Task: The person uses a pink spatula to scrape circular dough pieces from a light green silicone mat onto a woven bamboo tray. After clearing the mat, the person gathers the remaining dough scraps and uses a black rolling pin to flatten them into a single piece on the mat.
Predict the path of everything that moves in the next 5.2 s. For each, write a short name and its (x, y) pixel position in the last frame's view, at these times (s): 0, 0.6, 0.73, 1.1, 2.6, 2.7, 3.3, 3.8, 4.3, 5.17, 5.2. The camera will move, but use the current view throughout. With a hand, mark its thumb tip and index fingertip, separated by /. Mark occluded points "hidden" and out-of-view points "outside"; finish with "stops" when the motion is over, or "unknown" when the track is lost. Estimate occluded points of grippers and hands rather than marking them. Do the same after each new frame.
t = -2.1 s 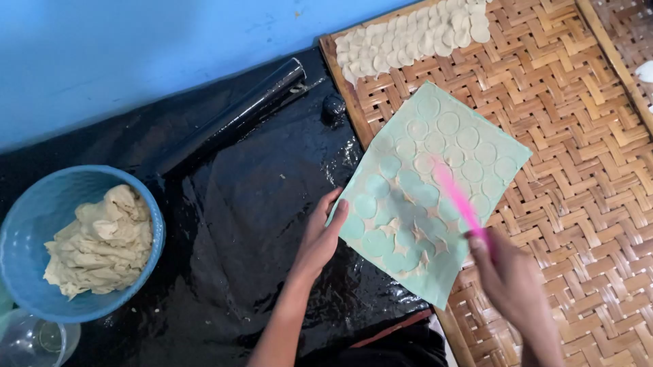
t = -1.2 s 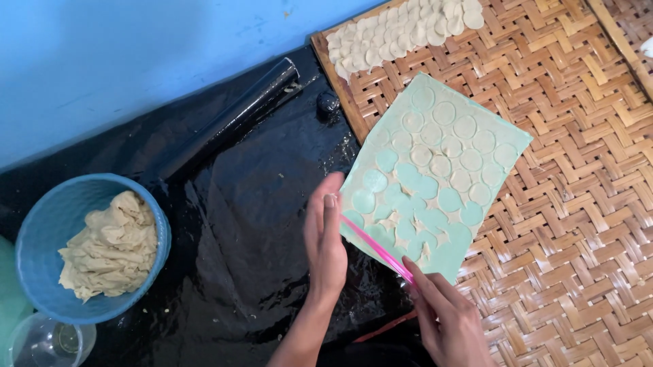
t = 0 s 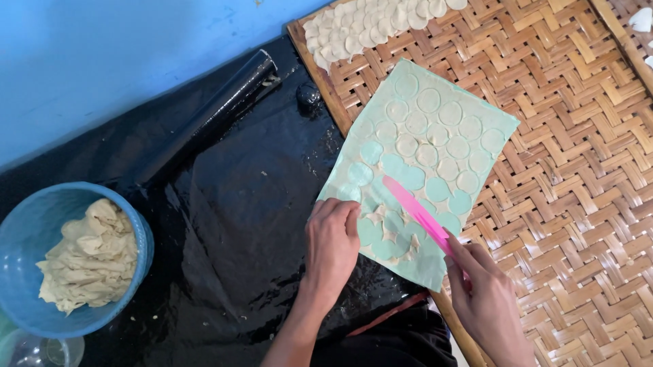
pink spatula: (418, 212) (417, 187) (411, 170) (392, 156) (503, 158) (499, 158) (407, 161) (347, 179) (340, 179) (346, 186) (346, 186)
light green silicone mat: (418, 171) (420, 172) (419, 175) (421, 173) (419, 181) (421, 186) (362, 177) (366, 174) (366, 174) (360, 177) (360, 177)
left hand: (353, 211)/(354, 206) (348, 216)/(347, 208) (342, 213)/(323, 213) (318, 218)/(325, 203) (366, 178)/(355, 174) (369, 187)/(375, 176) (314, 198)/(308, 172) (316, 198)/(298, 176) (318, 197)/(304, 172) (314, 204)/(303, 173) (315, 204)/(302, 172)
right hand: (452, 265)/(450, 239) (440, 223)/(442, 204) (434, 203)/(437, 184) (417, 188)/(416, 170) (512, 200)/(514, 188) (508, 202)/(512, 189) (431, 205)/(431, 185) (378, 214)/(376, 191) (370, 214)/(370, 195) (382, 219)/(378, 219) (380, 219)/(377, 219)

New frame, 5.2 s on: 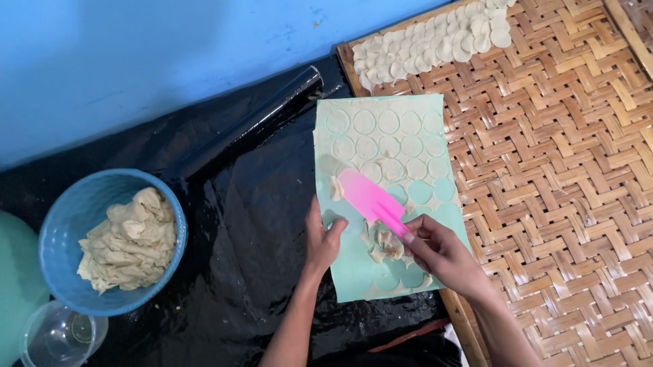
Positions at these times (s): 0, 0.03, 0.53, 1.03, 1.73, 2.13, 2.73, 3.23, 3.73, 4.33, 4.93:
pink spatula: (374, 203) (375, 202) (375, 200) (476, 133) (567, 10) (578, 2) (504, 104) (408, 203) (408, 211) (426, 217) (444, 205)
light green silicone mat: (389, 196) (389, 195) (392, 197) (399, 194) (394, 190) (391, 186) (407, 185) (410, 179) (404, 185) (408, 196) (409, 198)
round dough piece: (337, 188) (337, 187) (340, 182) (451, 97) outside outside hidden hidden hidden hidden hidden
left hand: (342, 216)/(335, 186) (343, 217)/(334, 185) (342, 204)/(339, 187) (347, 199)/(343, 181) (342, 195)/(340, 182) (340, 193)/(332, 178) (361, 196)/(357, 191) (372, 201)/(351, 190) (373, 205)/(342, 180) (352, 204)/(354, 184) (354, 204)/(355, 185)
right hand: (406, 238)/(403, 238) (405, 238)/(402, 238) (402, 235)/(397, 235) (491, 178)/(486, 175) (569, 41)/(570, 45) (582, 45)/(597, 40) (529, 141)/(536, 131) (442, 236)/(443, 219) (442, 243)/(440, 225) (459, 251)/(465, 239) (471, 249)/(478, 234)

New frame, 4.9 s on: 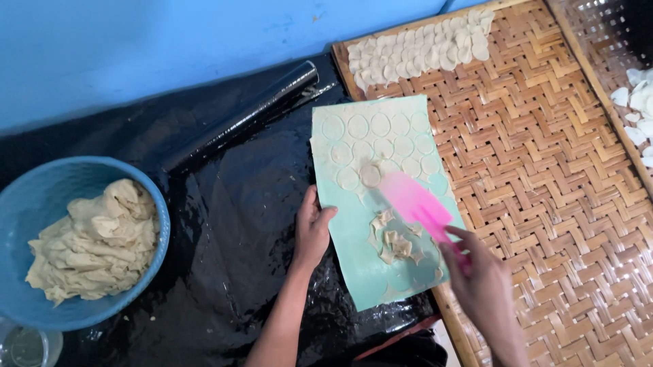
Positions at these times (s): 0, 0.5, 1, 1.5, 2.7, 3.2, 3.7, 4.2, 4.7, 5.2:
pink spatula: (420, 206) (394, 190) (393, 187) (382, 197) (519, 62) (518, 51) (500, 93) (452, 174) (431, 194) (425, 194)
round dough piece: (348, 178) (348, 178) (348, 178) (343, 182) (503, 37) (497, 35) (497, 35) (497, 35) (497, 35) hidden
left hand: (335, 206)/(335, 188) (335, 205)/(336, 188) (335, 204)/(337, 186) (335, 204)/(337, 188) (334, 200)/(334, 183) (332, 199)/(332, 183) (336, 193)/(341, 160) (341, 200)/(343, 163) stops
right hand: (447, 245)/(451, 232) (415, 226)/(422, 214) (416, 222)/(420, 209) (414, 226)/(413, 215) (521, 88)/(524, 88) (516, 80)/(522, 76) (508, 130)/(512, 123) (469, 214)/(474, 200) (451, 229)/(458, 225) (447, 230)/(452, 225)

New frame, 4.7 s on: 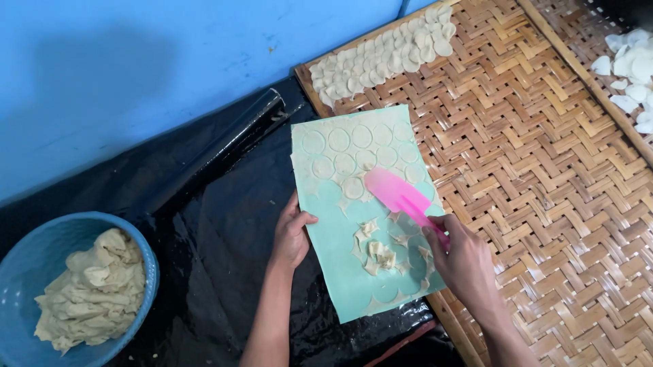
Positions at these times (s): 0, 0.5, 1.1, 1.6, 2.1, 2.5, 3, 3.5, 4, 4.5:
pink spatula: (402, 198) (398, 199) (392, 200) (391, 203) (452, 139) (480, 59) (485, 55) (490, 53) (485, 53) (422, 121)
light green silicone mat: (368, 210) (370, 210) (370, 210) (373, 211) (374, 211) (372, 203) (373, 203) (382, 203) (384, 207) (386, 206)
round dough piece: (353, 188) (353, 188) (352, 188) (353, 190) (423, 116) (457, 38) (455, 42) (468, 28) (469, 36) (469, 36)
left hand: (314, 217)/(314, 180) (314, 217)/(314, 179) (314, 217)/(315, 179) (316, 217)/(317, 180) (316, 213)/(315, 176) (312, 211)/(310, 179) (313, 211)/(313, 177) (320, 203)/(322, 166) (323, 195)/(326, 161) (323, 196)/(325, 160)
right hand: (426, 230)/(434, 225) (423, 231)/(430, 226) (418, 232)/(422, 226) (422, 239)/(419, 233) (468, 177)/(466, 177) (488, 85)/(495, 88) (489, 81)/(500, 85) (494, 81)/(503, 83) (499, 80)/(506, 76) (448, 152)/(450, 138)

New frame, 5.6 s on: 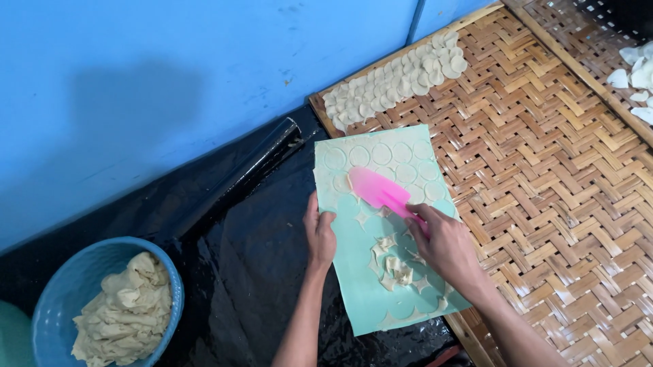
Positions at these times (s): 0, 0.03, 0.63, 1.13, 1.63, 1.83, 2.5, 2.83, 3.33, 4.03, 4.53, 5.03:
pink spatula: (383, 193) (384, 191) (385, 188) (492, 79) (478, 41) (483, 39) (444, 100) (409, 159) (408, 167) (402, 166) (491, 75) (492, 47)
round dough piece: (344, 182) (344, 182) (350, 173) (471, 55) (461, 22) (462, 25) (462, 25) (462, 25) (462, 25) (462, 25) (462, 25) hidden
round dough piece: (359, 156) (359, 156) (359, 156) (359, 156) (359, 156) (359, 156) (359, 156) (359, 156) (359, 156) (372, 147) (469, 50) (467, 27)
left hand: (331, 211)/(331, 185) (331, 211)/(331, 185) (330, 208)/(330, 184) (332, 207)/(329, 183) (332, 207)/(326, 186) (333, 209)/(326, 187) (332, 199)/(331, 180) stops
right hand: (411, 219)/(412, 208) (410, 219)/(411, 207) (414, 219)/(408, 210) (497, 110)/(503, 106) (484, 60)/(492, 59) (490, 59)/(498, 56) (466, 130)/(468, 119) (431, 190)/(433, 178) (429, 197)/(431, 185) (427, 198)/(424, 188) (498, 107)/(501, 100) (499, 70)/(504, 66)

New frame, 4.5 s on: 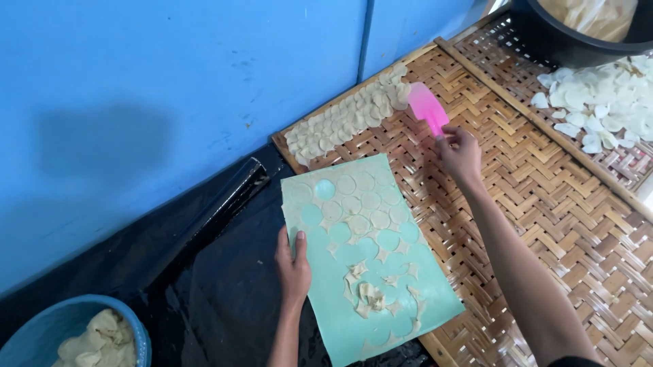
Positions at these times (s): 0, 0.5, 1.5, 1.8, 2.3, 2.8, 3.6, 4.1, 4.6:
pink spatula: (430, 110) (428, 86) (343, 189) (343, 196) (342, 202) (340, 201) (431, 94) (436, 97) (373, 191)
round dough piece: (405, 93) (403, 72) (394, 76) (394, 76) (394, 76) (394, 76) hidden hidden hidden
round dough piece: (300, 194) (300, 194) (300, 194) (300, 194) (300, 194) (304, 190) (408, 78) (407, 87) (407, 87)
right hand: (440, 137)/(442, 130) (437, 105)/(441, 101) (372, 217)/(372, 202) (369, 222)/(370, 208) (366, 226)/(366, 213) (368, 229)/(365, 217) (441, 117)/(444, 112) (448, 119)/(453, 112) (403, 215)/(401, 205)

